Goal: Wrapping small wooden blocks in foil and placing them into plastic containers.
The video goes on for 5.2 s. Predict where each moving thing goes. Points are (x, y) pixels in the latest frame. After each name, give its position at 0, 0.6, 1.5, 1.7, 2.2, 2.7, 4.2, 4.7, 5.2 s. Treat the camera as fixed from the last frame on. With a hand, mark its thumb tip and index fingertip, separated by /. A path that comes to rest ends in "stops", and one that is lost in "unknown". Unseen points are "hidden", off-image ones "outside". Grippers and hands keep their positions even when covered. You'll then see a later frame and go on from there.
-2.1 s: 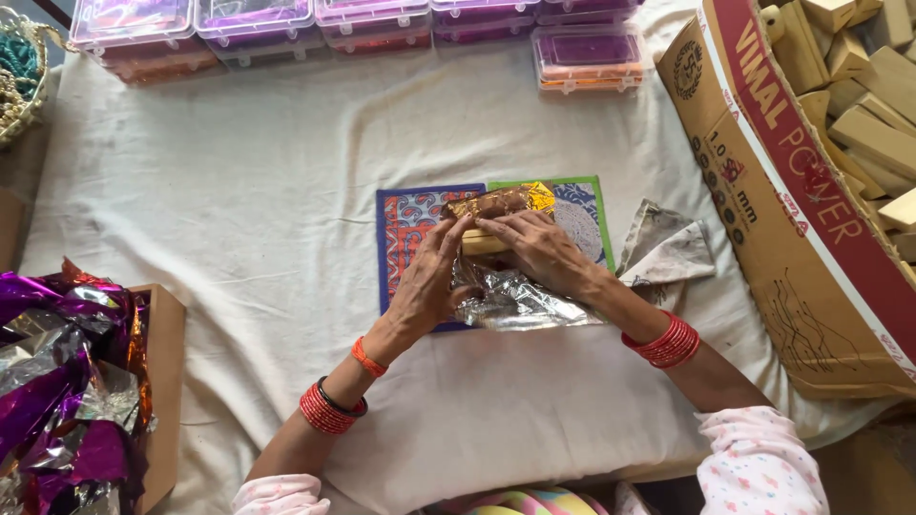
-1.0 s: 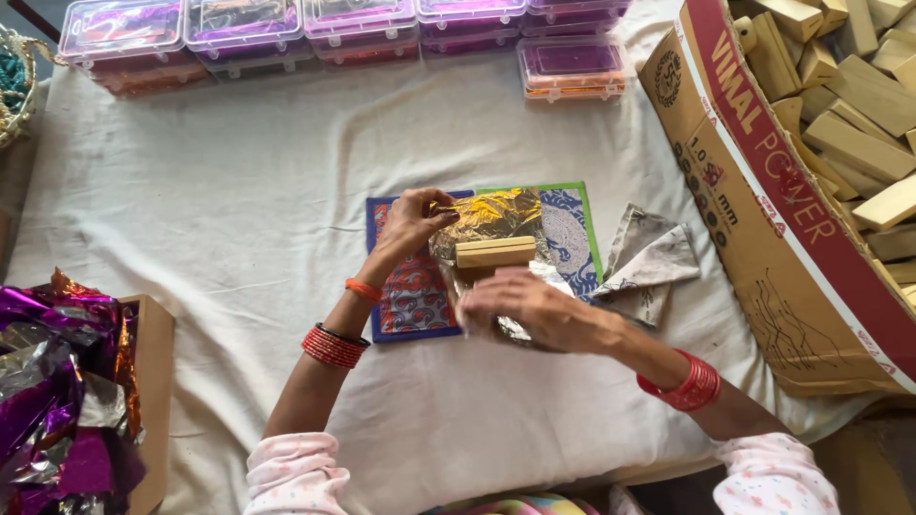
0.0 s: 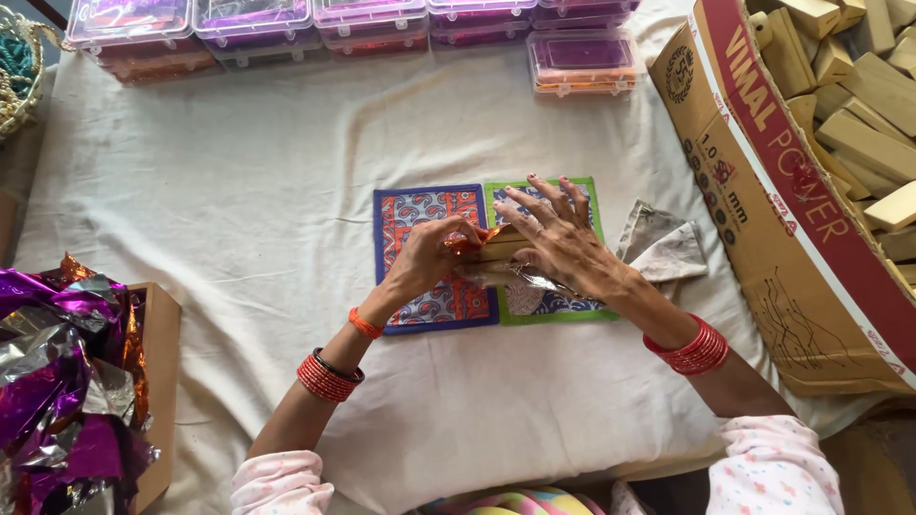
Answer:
orange and silver foil sheet: (498, 260) (497, 258) (522, 271) (522, 273) (522, 284) (522, 290) (511, 294) (509, 292) (510, 287)
left hand: (464, 255)/(477, 242) (458, 256)/(473, 241) (509, 245)/(503, 238) (509, 244)/(498, 239) (512, 247)/(502, 239) (505, 275)/(517, 249) (507, 276)/(506, 258) (506, 276)/(506, 254) (504, 272)/(505, 241)
right hand: (513, 262)/(500, 206) (521, 261)/(518, 238) (537, 268)/(522, 250) (523, 305)/(507, 294) (482, 378)/(459, 328) (514, 380)/(500, 363) (550, 328)/(552, 330) (529, 280)/(518, 263) (524, 283)/(521, 273)

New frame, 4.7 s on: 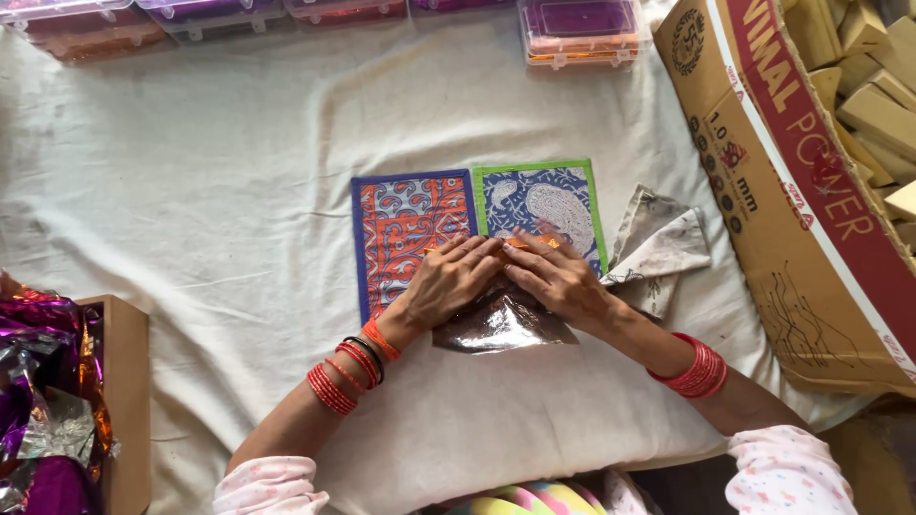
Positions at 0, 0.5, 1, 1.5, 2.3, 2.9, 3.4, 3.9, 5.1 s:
orange and silver foil sheet: (501, 293) (502, 286) (507, 291) (508, 289) (511, 298) (505, 307) (521, 253) (521, 245) (516, 269)
left hand: (497, 275)/(498, 252) (495, 270)/(496, 237) (498, 281)/(490, 251) (496, 272)/(497, 254) (492, 278)/(501, 253) (485, 319)/(497, 271) (502, 258)/(494, 240) (505, 245)/(504, 214) (512, 282)/(506, 229)
right hand: (522, 280)/(510, 263) (516, 282)/(513, 271) (516, 378)/(489, 344) (524, 382)/(494, 347) (530, 296)/(523, 262) (529, 315)/(518, 297) (529, 267)/(524, 222) (532, 238)/(520, 212) (546, 286)/(534, 262)

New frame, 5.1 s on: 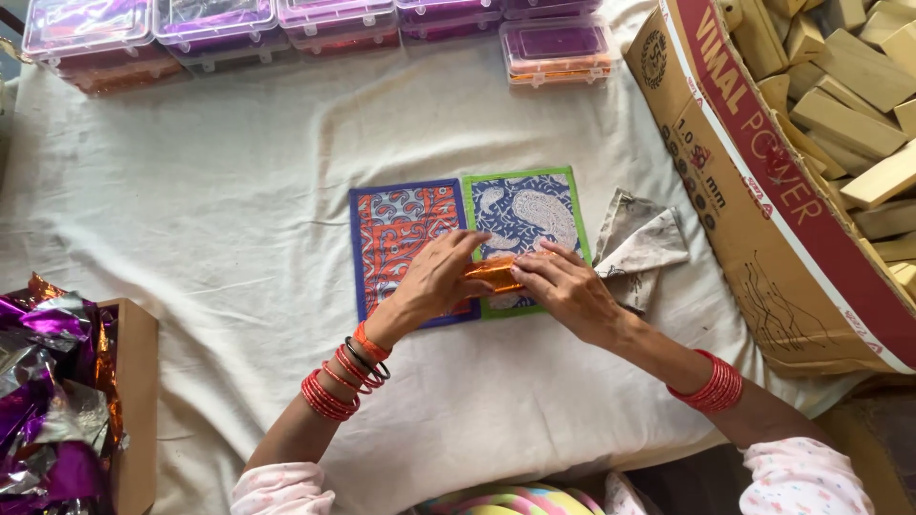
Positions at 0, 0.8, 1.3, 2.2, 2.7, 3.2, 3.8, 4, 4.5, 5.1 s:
orange and silver foil sheet: (498, 273) (515, 281) (525, 286) (522, 262) (516, 285) (510, 282) (367, 221) (354, 234) stops
clear plastic container with hinged lid: hidden hidden hidden hidden hidden hidden (604, 280) (511, 220) (452, 245) (459, 253)
left hand: (495, 285)/(487, 236) (489, 309)/(485, 270) (492, 314)/(490, 272) (494, 290)/(488, 250) (489, 313)/(481, 272) (482, 315)/(477, 272) (361, 247)/(350, 226) (352, 262)/(340, 241) (347, 262)/(335, 241) (343, 263)/(334, 245)
right hand: (528, 289)/(515, 267) (533, 266)/(529, 244) (667, 312)/(660, 286) outside outside outside (629, 253)/(638, 196) (556, 236)/(569, 202) (468, 260)/(477, 198) (525, 312)/(513, 324)

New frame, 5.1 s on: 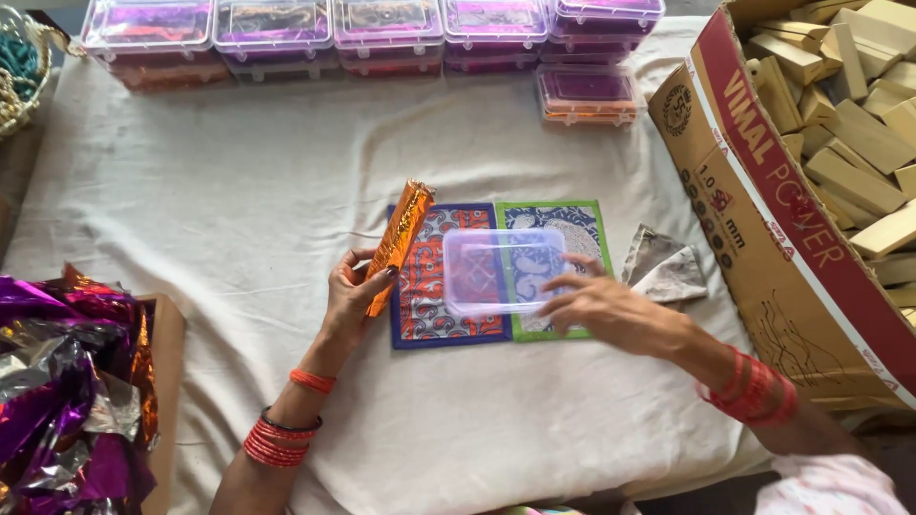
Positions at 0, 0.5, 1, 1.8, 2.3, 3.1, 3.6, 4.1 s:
orange and silver foil sheet: (398, 248) (399, 244) (398, 246) (407, 250) (505, 285) (520, 260) (516, 238) (528, 230)
clear plastic container with hinged lid: (505, 270) (525, 267) (517, 267) (530, 263) (540, 258) (537, 251) (533, 255) (533, 247)
left hand: (391, 271)/(381, 253) (396, 269)/(384, 250) (396, 270)/(382, 249) (396, 280)/(389, 259) (492, 290)/(489, 282) (502, 259)/(485, 237) (488, 236)/(486, 223) (482, 248)/(485, 232)
right hand: (567, 331)/(555, 342) (588, 281)/(585, 266) (591, 280)/(579, 269) (587, 213)/(586, 208) (557, 279)/(533, 237) (545, 269)/(537, 242) (532, 243)/(523, 224) (527, 246)/(534, 236)

